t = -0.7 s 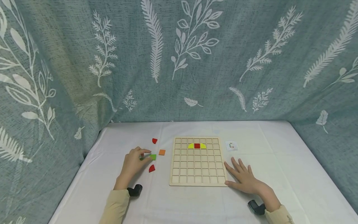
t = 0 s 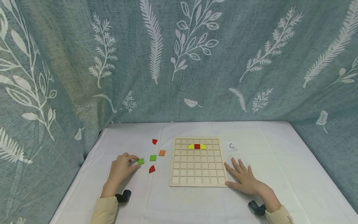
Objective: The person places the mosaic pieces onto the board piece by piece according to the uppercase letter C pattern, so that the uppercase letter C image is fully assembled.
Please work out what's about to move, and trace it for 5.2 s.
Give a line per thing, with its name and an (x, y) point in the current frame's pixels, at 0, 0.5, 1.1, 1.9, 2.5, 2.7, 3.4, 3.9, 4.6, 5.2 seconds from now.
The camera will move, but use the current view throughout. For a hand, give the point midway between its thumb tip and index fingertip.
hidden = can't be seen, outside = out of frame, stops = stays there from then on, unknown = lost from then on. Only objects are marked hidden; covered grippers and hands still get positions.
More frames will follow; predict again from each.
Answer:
green square tile: (141, 162) (141, 161) (150, 159) (167, 158) (176, 157) (177, 157) (185, 156) (188, 152) stops
left hand: (134, 161) (133, 161) (142, 159) (158, 157) (167, 156) (169, 156) (177, 154) (180, 151) stops

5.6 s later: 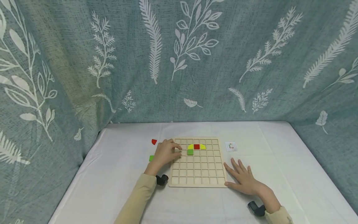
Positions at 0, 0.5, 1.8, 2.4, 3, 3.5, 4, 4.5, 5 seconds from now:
green square tile: (151, 158) (151, 158) (151, 158) (152, 158) (155, 157) (159, 156) (166, 156) (173, 157) (181, 157)
left hand: (175, 150) (168, 152) (148, 156) (145, 157) (147, 156) (151, 155) (158, 155) (165, 155) (173, 156)

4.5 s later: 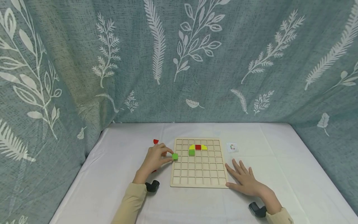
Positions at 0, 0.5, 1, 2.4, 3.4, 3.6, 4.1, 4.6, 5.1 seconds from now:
green square tile: (175, 157) (183, 157) (189, 157) (191, 159) stops
left hand: (167, 155) (174, 156) (180, 156) (183, 157) (163, 151) (159, 149) (153, 144) (150, 142) (150, 144)

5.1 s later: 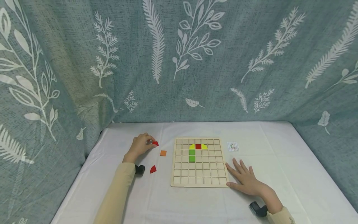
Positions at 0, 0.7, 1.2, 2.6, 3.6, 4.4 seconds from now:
red quarter-circle tile: (156, 144) (158, 146) (160, 148) (179, 157) (191, 163) (192, 164)
left hand: (150, 144) (151, 146) (154, 148) (172, 156) (185, 162) (186, 163)

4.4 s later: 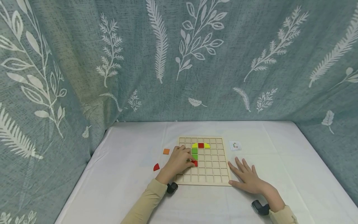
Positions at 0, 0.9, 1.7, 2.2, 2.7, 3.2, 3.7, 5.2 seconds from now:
orange square tile: (166, 151) (166, 151) (166, 151) (166, 151) (167, 152) (171, 153) (179, 155) (197, 164)
left hand: (188, 162) (186, 160) (168, 151) (160, 150) (159, 152) (164, 152) (171, 154) (189, 163)

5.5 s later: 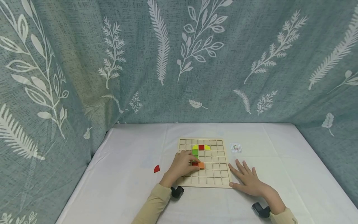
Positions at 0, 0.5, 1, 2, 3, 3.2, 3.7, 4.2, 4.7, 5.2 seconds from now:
left hand: (192, 164) (193, 164) (194, 165) (186, 165) (167, 166) (162, 166) (154, 166) (150, 169) stops

